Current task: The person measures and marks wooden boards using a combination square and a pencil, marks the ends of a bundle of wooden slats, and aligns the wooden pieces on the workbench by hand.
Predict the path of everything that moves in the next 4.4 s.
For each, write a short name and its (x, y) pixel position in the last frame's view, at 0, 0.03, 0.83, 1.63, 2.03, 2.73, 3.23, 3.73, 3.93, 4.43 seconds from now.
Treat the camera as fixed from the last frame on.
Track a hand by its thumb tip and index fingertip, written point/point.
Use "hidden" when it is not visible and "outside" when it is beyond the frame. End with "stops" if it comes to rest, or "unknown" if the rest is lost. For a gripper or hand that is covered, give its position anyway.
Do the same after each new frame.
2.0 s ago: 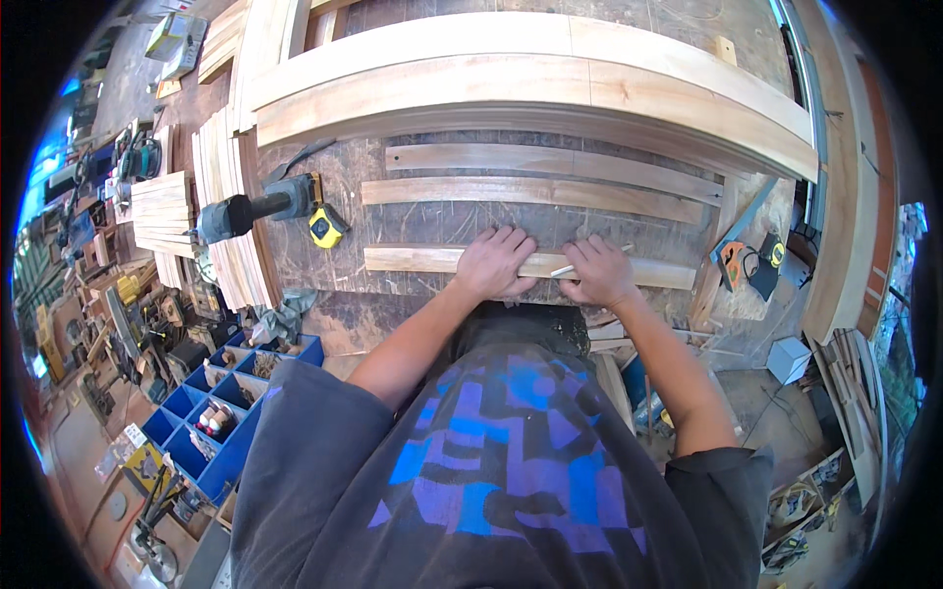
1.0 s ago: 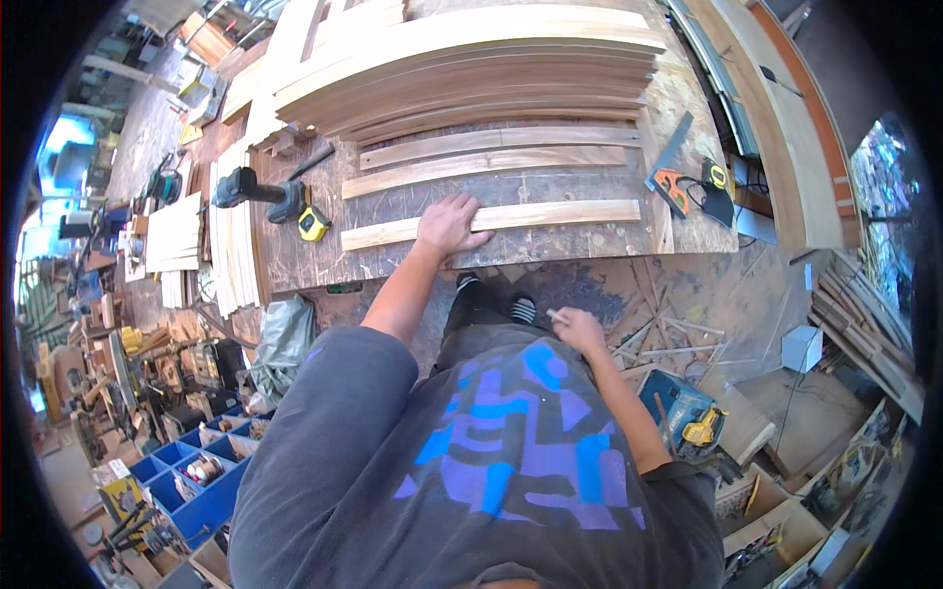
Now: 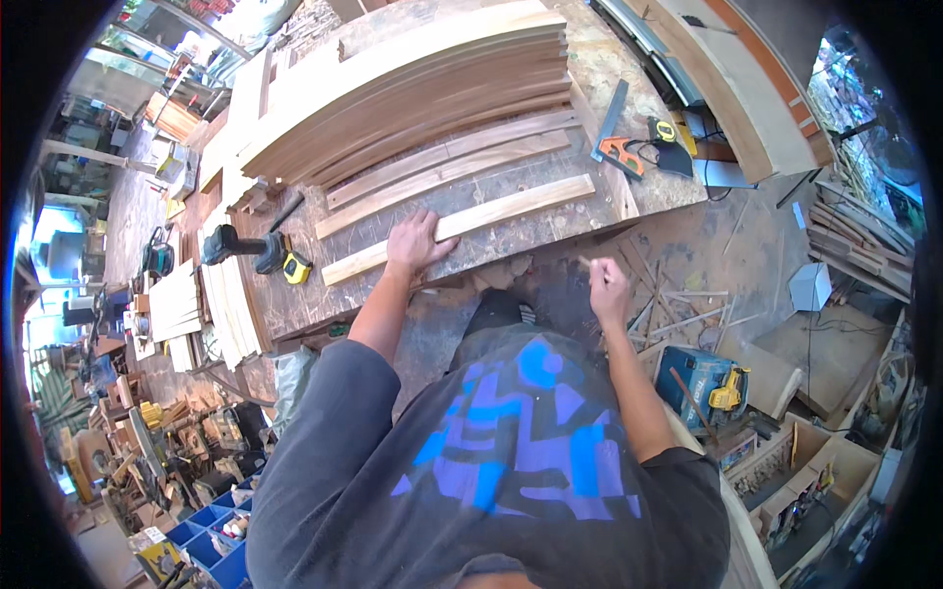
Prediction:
light-colored pencil: (588, 264) (587, 258) (570, 158) (567, 161) (569, 160) (496, 257) (496, 274) stops
right hand: (593, 268)/(594, 269) (591, 263)/(592, 261) (583, 196)/(572, 179) (584, 197)/(572, 179) (582, 194)/(573, 179) (495, 260)/(491, 251) (500, 295)/(492, 273) stops

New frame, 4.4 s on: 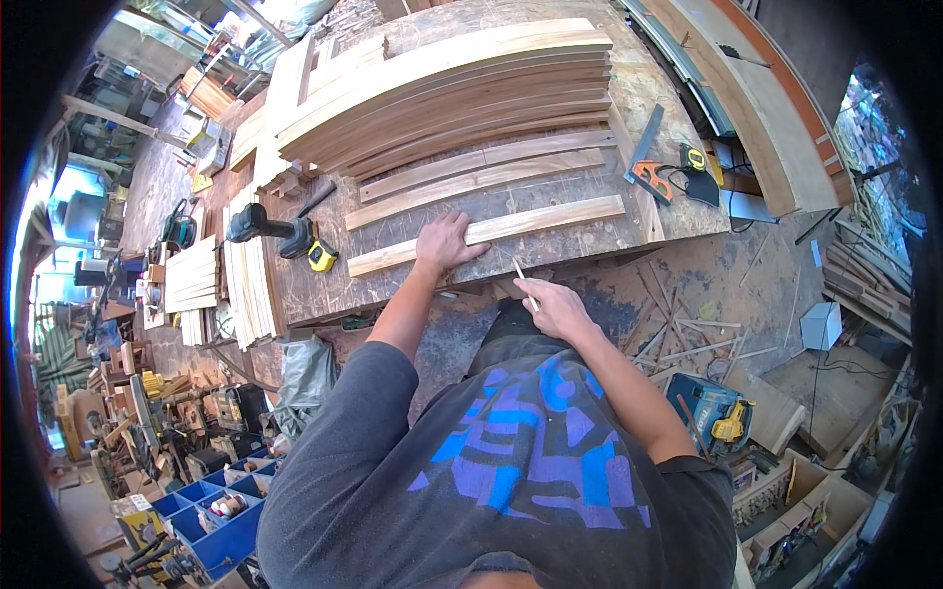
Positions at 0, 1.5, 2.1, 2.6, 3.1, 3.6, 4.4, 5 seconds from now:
light-colored pencil: (525, 283) (525, 283) (526, 284) (525, 283) (524, 284) (528, 279) (529, 261) (558, 285)
right hand: (527, 302)/(518, 281) (530, 302)/(519, 282) (528, 303)/(518, 282) (528, 303)/(518, 283) (527, 302)/(517, 283) (526, 293)/(520, 276) (530, 267)/(524, 258) (555, 288)/(549, 279)

